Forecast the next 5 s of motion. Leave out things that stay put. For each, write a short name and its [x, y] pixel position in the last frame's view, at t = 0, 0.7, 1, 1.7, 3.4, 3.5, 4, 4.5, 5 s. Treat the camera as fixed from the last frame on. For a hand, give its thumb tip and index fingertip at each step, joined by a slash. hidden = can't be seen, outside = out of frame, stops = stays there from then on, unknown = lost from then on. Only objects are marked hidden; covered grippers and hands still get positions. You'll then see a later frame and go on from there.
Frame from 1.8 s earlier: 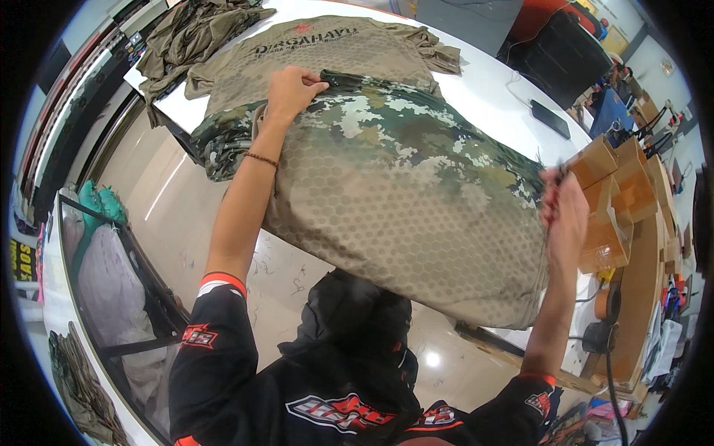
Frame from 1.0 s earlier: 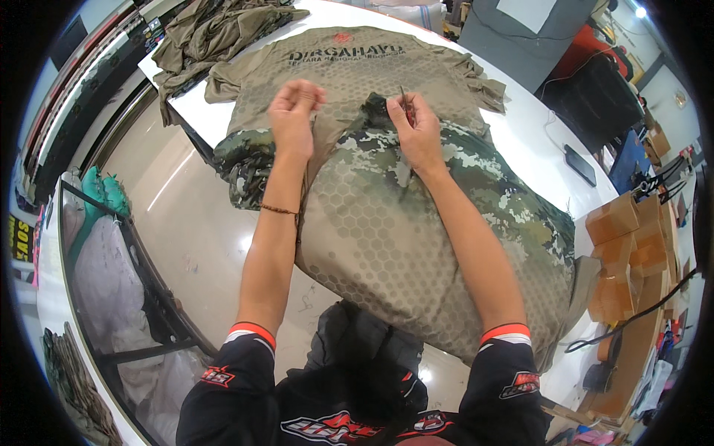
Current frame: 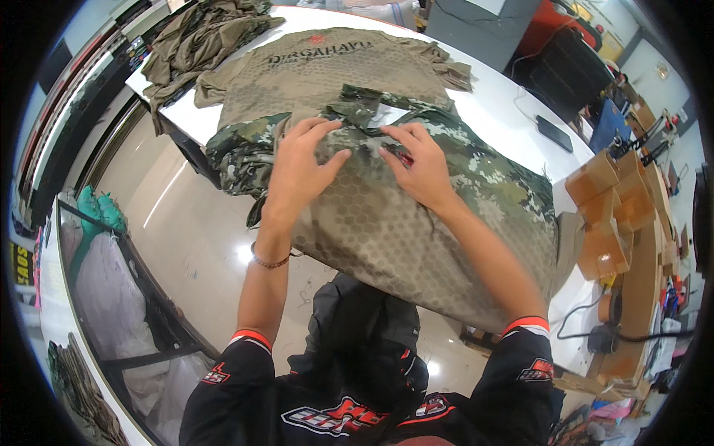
stack of khaki camouflage shirts: [413, 212] [417, 220] [416, 216] [406, 239] [436, 164] [444, 203] [439, 190] [428, 198] [428, 198]
red thread snips: [404, 159] [569, 284] [563, 288] [565, 305] stops
left hand: [339, 151]/[330, 124] [264, 221]/[281, 207] [258, 217]/[262, 201] [304, 216]/[285, 194] outside outside [385, 89]/[388, 61] [271, 233]/[272, 208] [305, 248]/[298, 232]
right hand: [384, 155]/[387, 139] [566, 284]/[570, 283] [559, 294]/[565, 290] [329, 218]/[286, 206] unknown

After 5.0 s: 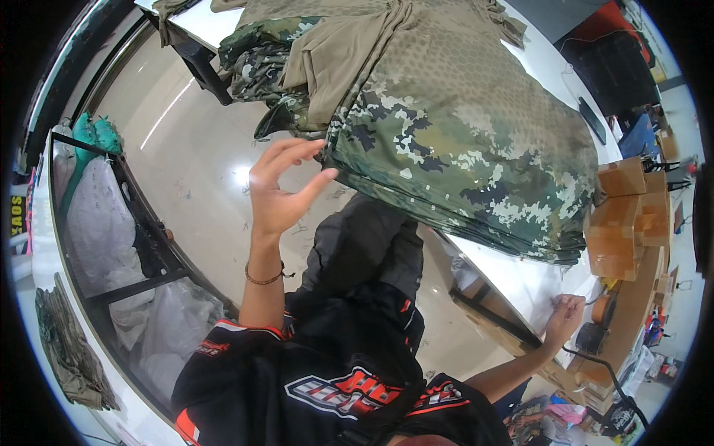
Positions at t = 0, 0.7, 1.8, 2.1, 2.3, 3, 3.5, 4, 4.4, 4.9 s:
stack of khaki camouflage shirts: [457, 134] [466, 149] [455, 139] [448, 132] [448, 133] [451, 133] stops
red thread snips: [579, 291] [579, 291] [609, 242] [593, 214] [591, 208] [589, 211] [588, 212] [578, 213] [576, 218] [576, 219]
left hand: [323, 166]/[318, 145] [376, 142]/[377, 132] [559, 188]/[569, 187] [546, 181]/[551, 180] [549, 194]/[549, 184] [565, 181]/[552, 179] [558, 183]/[551, 182] [557, 184]/[550, 180] [557, 189]/[552, 184] [548, 197]/[546, 192]
right hand: [561, 297]/[566, 299] [574, 276]/[576, 271] [583, 221]/[580, 217] [567, 199]/[561, 190] [566, 195]/[559, 186] [574, 205]/[557, 200] [575, 204]/[561, 195] [552, 206]/[560, 199] stops

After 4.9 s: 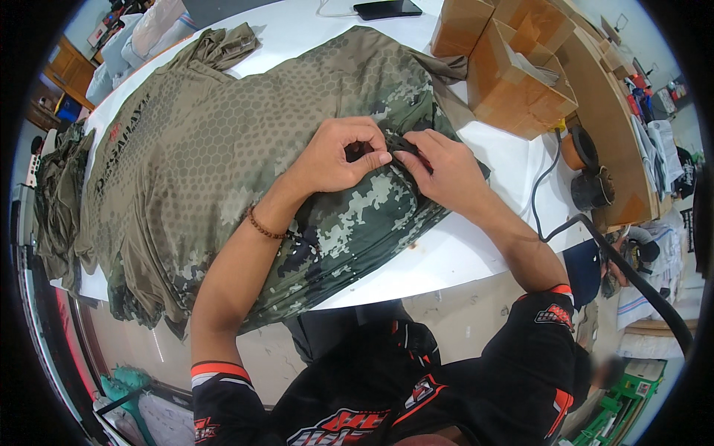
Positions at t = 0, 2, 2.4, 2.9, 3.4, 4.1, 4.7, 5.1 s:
stack of khaki camouflage shirts: [292, 167] [280, 205] [289, 202] [290, 182] stops
red thread snips: [421, 158] [453, 135] [425, 152] [434, 147] [434, 141] [448, 170] [428, 162] [449, 144]
left hand: [387, 157]/[378, 155] [391, 265]/[397, 252] [373, 148]/[376, 122] [386, 142]/[388, 133] [398, 163]/[388, 155] [396, 167]/[395, 162] [396, 171]/[397, 166] [398, 168]/[392, 159]
right hand: [402, 157]/[409, 144] [422, 133]/[417, 124] [400, 161]/[403, 131] [415, 144]/[410, 133] [409, 140]/[402, 142] [433, 137]/[433, 182] [419, 141]/[431, 177] [446, 114]/[435, 157]

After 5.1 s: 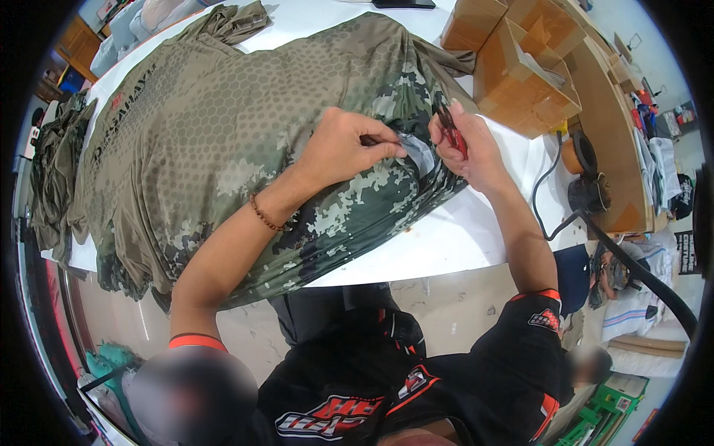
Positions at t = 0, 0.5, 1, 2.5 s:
red thread snips: [452, 132] [440, 155] [417, 152] [453, 104]
left hand: [398, 151]/[394, 142] [400, 150]/[396, 143] [398, 156]/[399, 149] [142, 309]/[123, 297]
right hand: [452, 102]/[437, 143] [426, 130]/[430, 167] [414, 142]/[428, 174] [429, 113]/[435, 114]

